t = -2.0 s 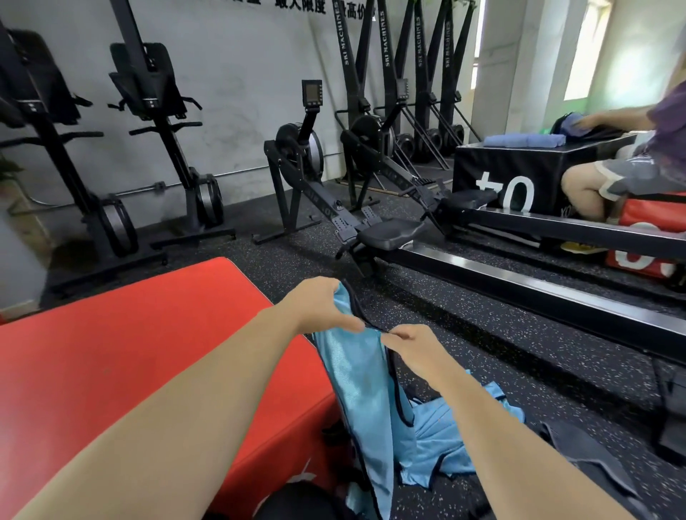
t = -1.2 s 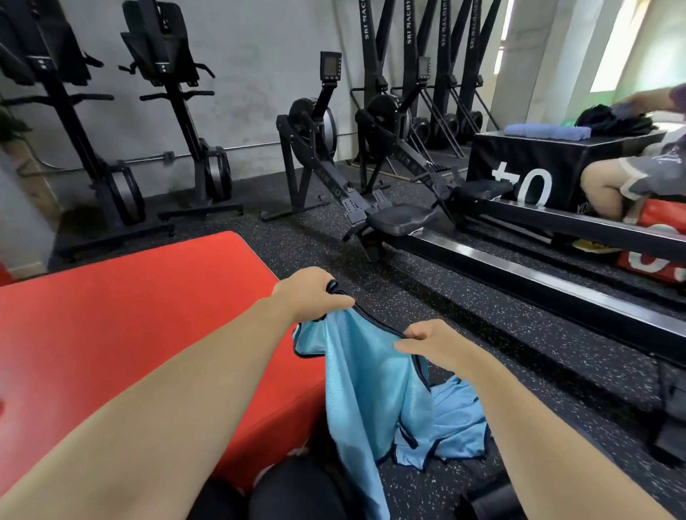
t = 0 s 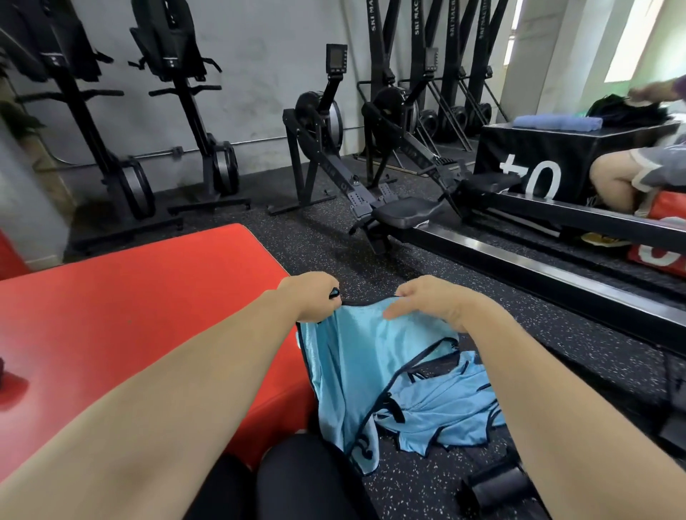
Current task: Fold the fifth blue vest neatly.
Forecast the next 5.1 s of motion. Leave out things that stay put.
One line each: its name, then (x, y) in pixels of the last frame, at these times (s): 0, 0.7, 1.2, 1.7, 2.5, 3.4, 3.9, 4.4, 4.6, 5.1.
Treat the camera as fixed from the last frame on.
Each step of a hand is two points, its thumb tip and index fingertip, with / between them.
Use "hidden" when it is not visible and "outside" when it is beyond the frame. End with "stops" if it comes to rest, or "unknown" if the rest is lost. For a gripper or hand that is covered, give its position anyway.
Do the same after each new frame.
light blue vest with black trim: (359, 365) (354, 356) (387, 370) (407, 326) (321, 244) (234, 329) (204, 343) (196, 339) (182, 343) (151, 365)
left hand: (336, 294)/(329, 304) (335, 291)/(328, 301) (341, 271)/(331, 276) (369, 228)/(363, 233) (218, 192)/(215, 199) (86, 332)/(82, 330) (66, 324)/(64, 320) (179, 376)/(175, 343) (144, 398)/(147, 355) (84, 431)/(93, 384)
right hand: (381, 316)/(395, 309) (429, 285)/(430, 291) (438, 247)/(443, 267) (448, 222)/(448, 235) (282, 185)/(294, 204) (85, 392)/(105, 410) (36, 422)/(25, 428) (254, 354)/(279, 323) (220, 371)/(251, 337) (233, 343)/(241, 350)

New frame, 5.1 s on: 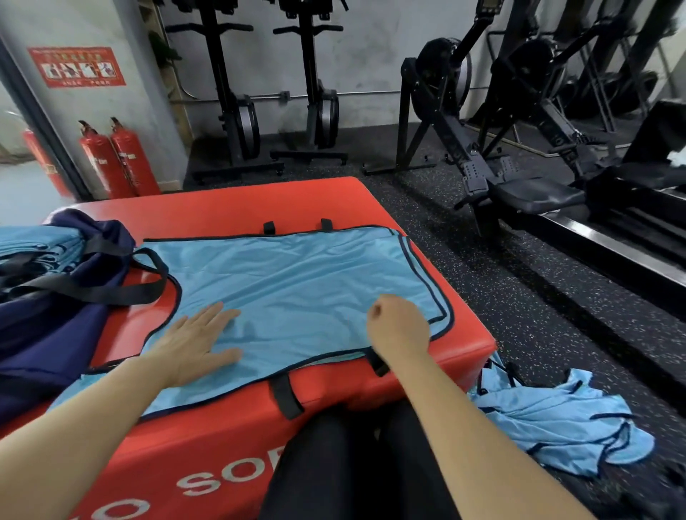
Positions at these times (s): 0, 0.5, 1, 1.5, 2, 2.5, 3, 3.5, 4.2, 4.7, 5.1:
light blue vest with black trim: (284, 303) (285, 296) (298, 297) (303, 301) (303, 301) (303, 301) (303, 301) (303, 301) (303, 301) (307, 292) (309, 286)
left hand: (243, 353)/(240, 308) (313, 349)/(305, 308) (324, 365)/(323, 316) (318, 384)/(326, 325) (325, 359)/(322, 298) (319, 363)/(329, 287) (318, 310)/(304, 270) (313, 261)/(291, 237) (300, 255)/(289, 235) (248, 238)/(250, 231) (249, 223)/(246, 220)
right hand: (377, 305)/(380, 313) (453, 302)/(447, 295) (468, 319)/(472, 309) (412, 326)/(435, 298) (355, 295)/(359, 271) (322, 274)/(320, 253) (337, 284)/(345, 258) (338, 305)/(351, 289) (355, 242)/(364, 229) (382, 228)/(372, 223) (384, 220)/(382, 216)

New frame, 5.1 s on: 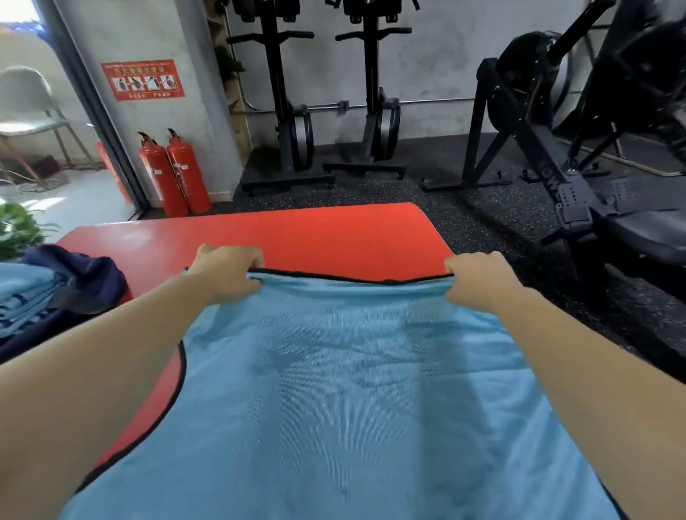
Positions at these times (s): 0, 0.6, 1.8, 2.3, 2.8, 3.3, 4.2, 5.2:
light blue vest with black trim: (332, 386) (322, 514) outside outside outside outside stops
left hand: (259, 276)/(256, 272) (209, 426)/(194, 426) outside/(264, 479) outside outside (327, 503)/(326, 475) outside/(343, 473) outside/(413, 453)
right hand: (457, 283)/(454, 277) (569, 438)/(552, 429) outside/(494, 509) outside outside outside outside/(472, 442) (464, 439)/(490, 387)

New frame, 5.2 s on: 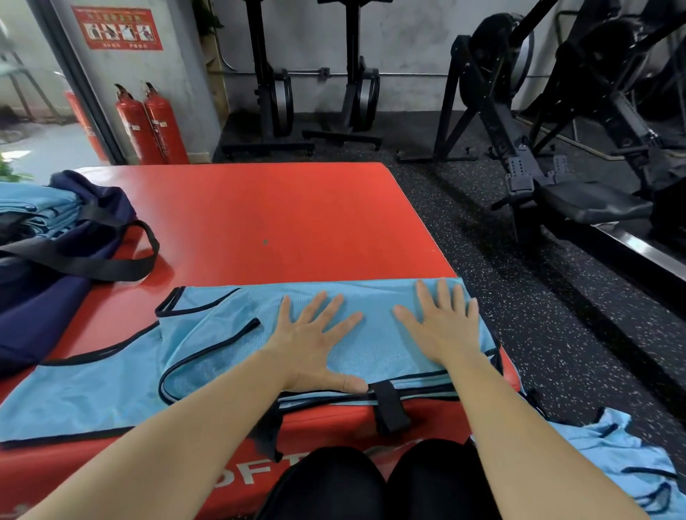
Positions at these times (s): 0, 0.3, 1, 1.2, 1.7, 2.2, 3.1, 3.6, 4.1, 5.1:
light blue vest with black trim: (284, 345) (284, 345) (317, 332) (314, 330) (322, 329) (308, 337) (297, 339) (304, 336) (291, 340) (294, 336)
left hand: (364, 388)/(362, 311) (363, 386)/(361, 310) (404, 368)/(394, 299) (409, 362)/(396, 297) (289, 340)/(274, 300) (98, 362)/(93, 349) (110, 355)/(86, 359) (99, 337)/(82, 346) (34, 372)/(45, 340) (154, 363)/(163, 320)
right hand: (397, 306)/(419, 280) (455, 301)/(481, 296) (492, 295)/(499, 288) (437, 287)/(468, 261) (380, 300)/(400, 277) (184, 357)/(207, 322) (139, 418)/(150, 406) (153, 371)/(175, 332) (96, 390)/(138, 339) (166, 339)/(197, 294)

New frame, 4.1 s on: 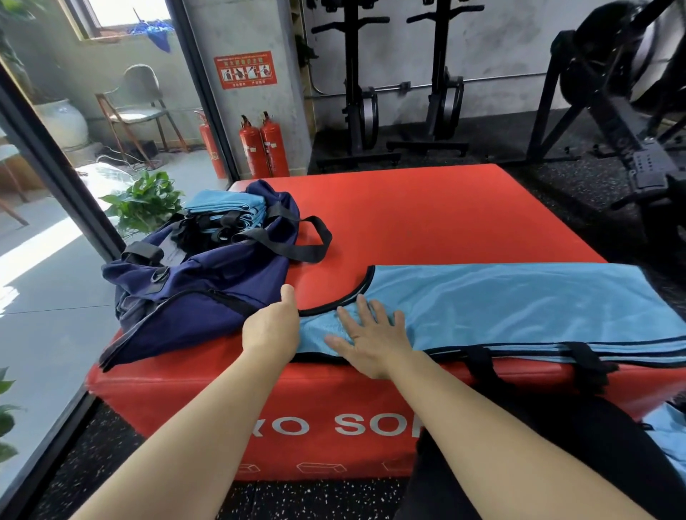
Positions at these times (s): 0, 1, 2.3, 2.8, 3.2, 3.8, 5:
light blue vest with black trim: (472, 309) (465, 309) (479, 309) (507, 306) (524, 303) (533, 294) (564, 302)
left hand: (279, 320)/(284, 298) (360, 321)/(353, 290) (289, 295)/(278, 311) (389, 311)/(393, 304) (347, 263)/(342, 256) (429, 265)/(415, 270) (551, 351)/(538, 333)
right hand: (327, 334)/(339, 304) (361, 304)/(372, 273) (349, 352)/(356, 317) (389, 300)/(410, 311) (447, 255)/(467, 257) (616, 246)/(647, 253) (682, 315)/outside

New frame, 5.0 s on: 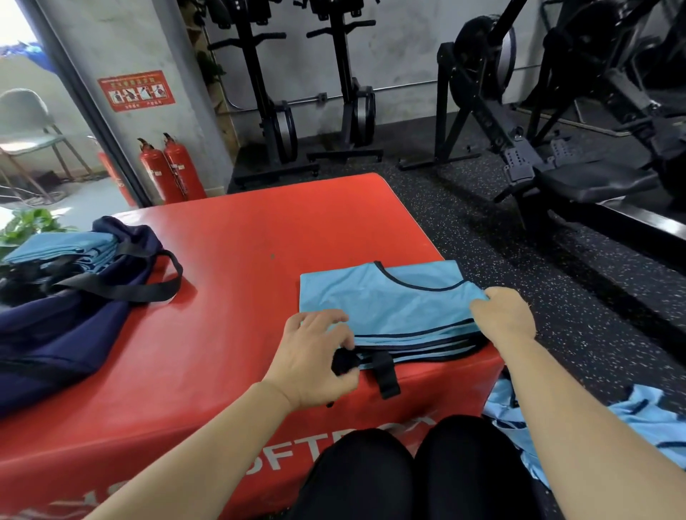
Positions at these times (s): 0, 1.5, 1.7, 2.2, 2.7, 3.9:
light blue vest with black trim: (388, 311) (391, 316) (385, 317) (385, 317) (385, 317) (344, 338)
left hand: (356, 367)/(349, 350) (356, 360)/(332, 302) (356, 327)/(337, 285) (361, 341)/(335, 275) (357, 310)/(339, 270) (372, 273)/(378, 249)
right hand: (486, 308)/(489, 312) (491, 307)/(493, 310) (435, 282)/(442, 268) (364, 306)/(378, 272) (360, 293)/(369, 266) (412, 312)/(435, 312)

